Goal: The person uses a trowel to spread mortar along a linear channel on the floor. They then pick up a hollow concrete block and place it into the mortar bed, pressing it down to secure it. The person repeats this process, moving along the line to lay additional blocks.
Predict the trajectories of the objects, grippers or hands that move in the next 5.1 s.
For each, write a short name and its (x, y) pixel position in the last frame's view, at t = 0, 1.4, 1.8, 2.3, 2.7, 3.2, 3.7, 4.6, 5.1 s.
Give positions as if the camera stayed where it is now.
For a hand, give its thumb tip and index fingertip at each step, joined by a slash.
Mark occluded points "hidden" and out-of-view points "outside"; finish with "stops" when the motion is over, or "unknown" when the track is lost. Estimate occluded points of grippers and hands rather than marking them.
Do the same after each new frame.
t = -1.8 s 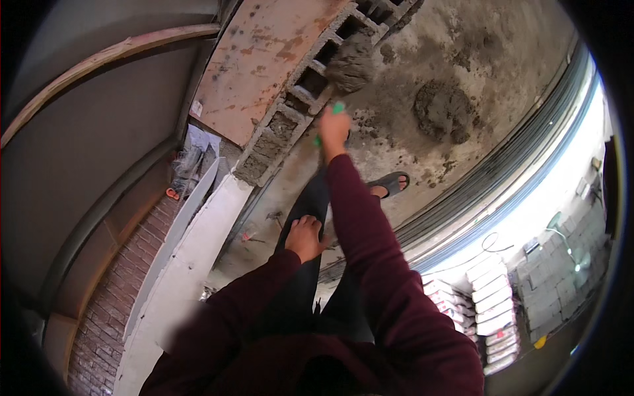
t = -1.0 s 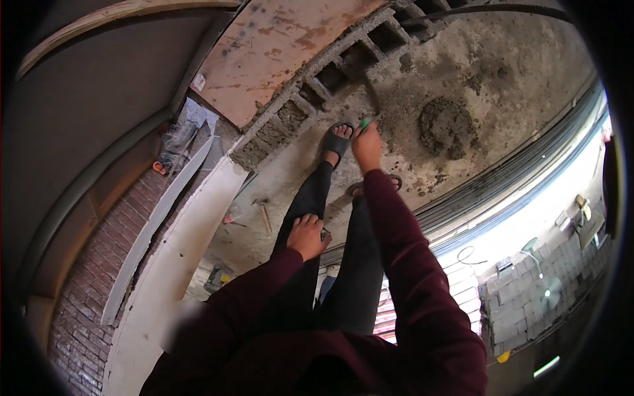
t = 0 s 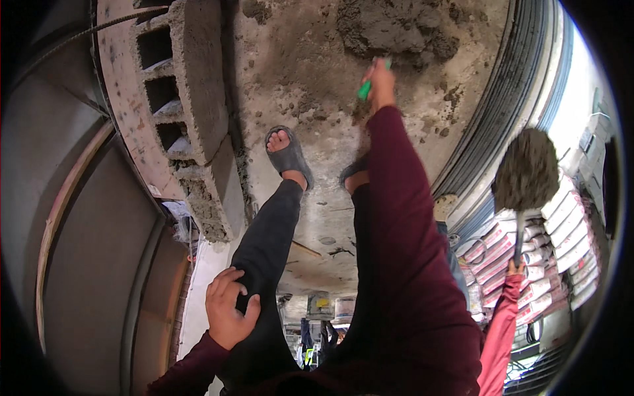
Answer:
green-handled trowel: (386, 49) (213, 166) (211, 98) (227, 155) (389, 90) (417, 50) (392, 59) (308, 55) (178, 73)
left hand: (254, 299)/(244, 295) (304, 293)/(293, 276) (297, 296)/(288, 284) (299, 295)/(289, 286) (285, 298)/(274, 298) (274, 299)/(264, 295) (268, 300)/(259, 297) (292, 298)/(282, 293) (306, 295)/(296, 284)
right hand: (378, 58)/(372, 66) (201, 201)/(216, 198) (225, 160)/(238, 153) (246, 200)/(253, 186) (370, 134)/(380, 133) (419, 76)/(425, 79) (391, 89)/(391, 95) (309, 101)/(321, 111) (182, 117)/(195, 120)

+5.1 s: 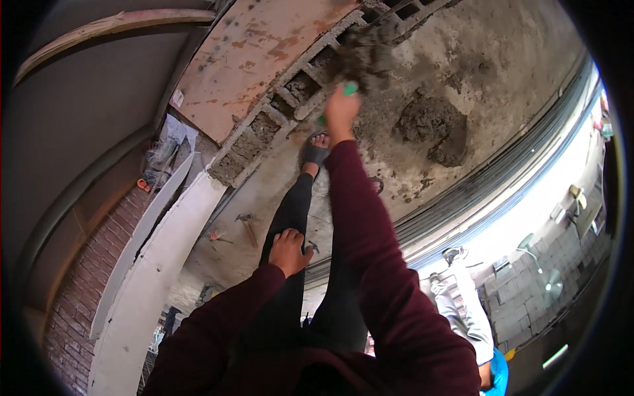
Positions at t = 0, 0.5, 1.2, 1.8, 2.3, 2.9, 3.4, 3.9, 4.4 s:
green-handled trowel: (361, 71) (363, 94) (316, 136) (306, 128) (308, 139) (368, 151) (416, 121) (416, 146) (341, 119)
left hand: (309, 249)/(300, 239) (311, 252)/(302, 245) (315, 255)/(307, 246) (317, 255)/(309, 246) (317, 255)/(308, 245) (309, 252)/(300, 245) (308, 240)/(306, 234) (315, 248)/(307, 243) (323, 252)/(313, 243)
right hand: (336, 89)/(336, 96) (343, 125)/(353, 123) (304, 169)/(314, 162) (310, 160)/(318, 155) (295, 175)/(305, 168) (354, 167)/(353, 173) (402, 123)/(398, 128) (405, 171)/(409, 174) (379, 128)/(382, 122)

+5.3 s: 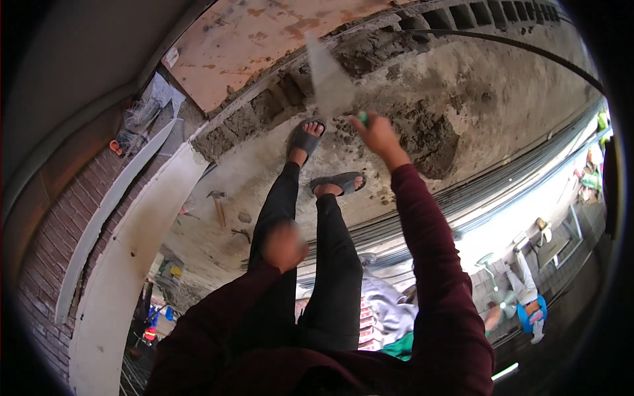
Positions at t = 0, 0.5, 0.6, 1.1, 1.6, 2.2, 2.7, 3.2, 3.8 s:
green-handled trowel: (335, 91) (403, 45) (403, 40) (403, 61) (412, 92) (386, 27) (358, 111) (463, 226) (532, 203)
left hand: (304, 243)/(295, 235) (304, 242)/(295, 233) (305, 241)/(295, 232) (303, 240)/(294, 230) (304, 239)/(296, 228) (306, 234)/(295, 224) (318, 224)/(307, 211) (399, 200)/(382, 168) (458, 121)/(445, 120)
right hand: (354, 119)/(365, 121) (395, 61)/(392, 82) (398, 58)/(391, 79) (413, 79)/(417, 99) (413, 104)/(419, 113) (384, 28)/(367, 40) (370, 133)/(366, 150) (432, 247)/(432, 246) (519, 216)/(520, 226)

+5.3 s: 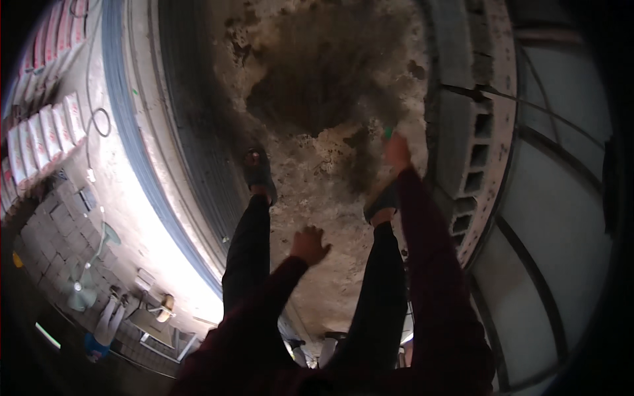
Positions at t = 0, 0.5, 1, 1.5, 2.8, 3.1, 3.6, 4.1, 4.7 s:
green-handled trowel: (376, 109) (356, 127) (334, 104) (407, 157) (478, 143) (352, 100) (283, 115) (304, 153) (373, 142)
left hand: (330, 247)/(322, 232) (372, 263)/(366, 253) (372, 265)/(365, 257) (373, 251)/(364, 245) (373, 249)/(363, 244) (371, 257)/(362, 251) (368, 268)/(367, 245) (371, 273)/(367, 262) (369, 270)/(364, 261)
right hand: (385, 136)/(394, 135) (365, 154)/(372, 149) (342, 120)/(348, 126) (416, 183)/(417, 191) (444, 147)/(443, 153) (359, 139)/(365, 147) (281, 136)/(286, 143) (321, 165)/(333, 167) (380, 165)/(384, 174)

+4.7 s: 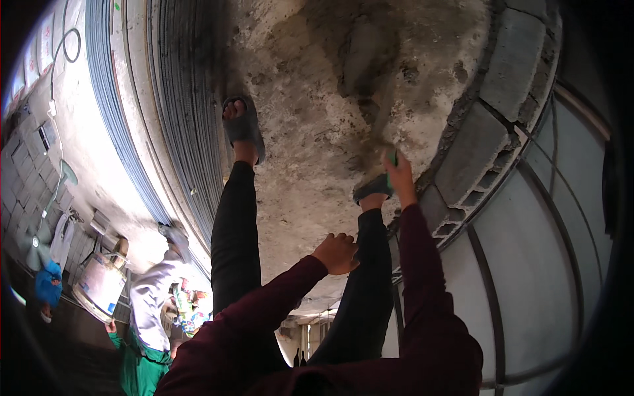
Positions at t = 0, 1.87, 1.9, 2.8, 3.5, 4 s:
green-handled trowel: (380, 124) (454, 196) (452, 178) (379, 75) (328, 52) (393, 97)
left hand: (356, 263)/(349, 251) (347, 247)/(337, 238) (347, 248)/(337, 238) (354, 258)/(344, 248) (348, 264)/(342, 253) (343, 252)/(333, 243)
right hand: (383, 151)/(384, 161) (436, 215)/(439, 215) (435, 198)/(438, 197) (364, 97)/(369, 102) (333, 73)/(336, 84) (389, 133)/(392, 142)

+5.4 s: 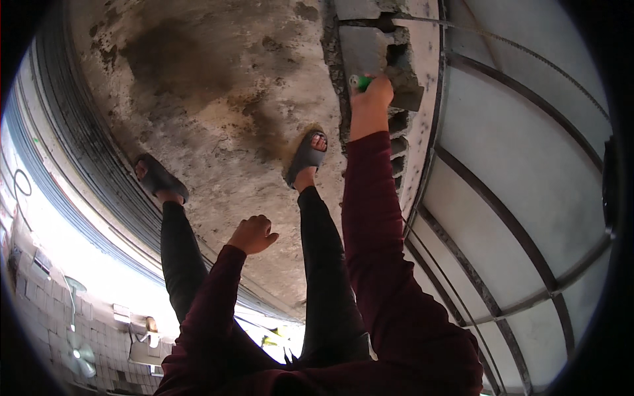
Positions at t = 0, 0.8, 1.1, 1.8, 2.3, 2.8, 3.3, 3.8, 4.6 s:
green-handled trowel: (398, 93) (419, 55) (318, 78) (294, 134) (234, 133) (324, 148) (405, 86) (391, 101) (413, 64)
left hand: (277, 236)/(266, 232) (279, 238)/(268, 235) (280, 240)/(271, 233) (294, 270)/(284, 265) (290, 275)/(280, 271) (278, 270)/(268, 266) (288, 275)/(276, 273) (303, 273)/(290, 274) (311, 260)/(299, 262)
right hand: (381, 78)/(376, 77) (388, 58)/(384, 58) (297, 116)/(296, 117) (299, 164)/(302, 167) (244, 152)/(250, 157) (338, 179)/(339, 183) (404, 121)/(408, 120) (354, 107)/(349, 110) (401, 93)/(407, 85)

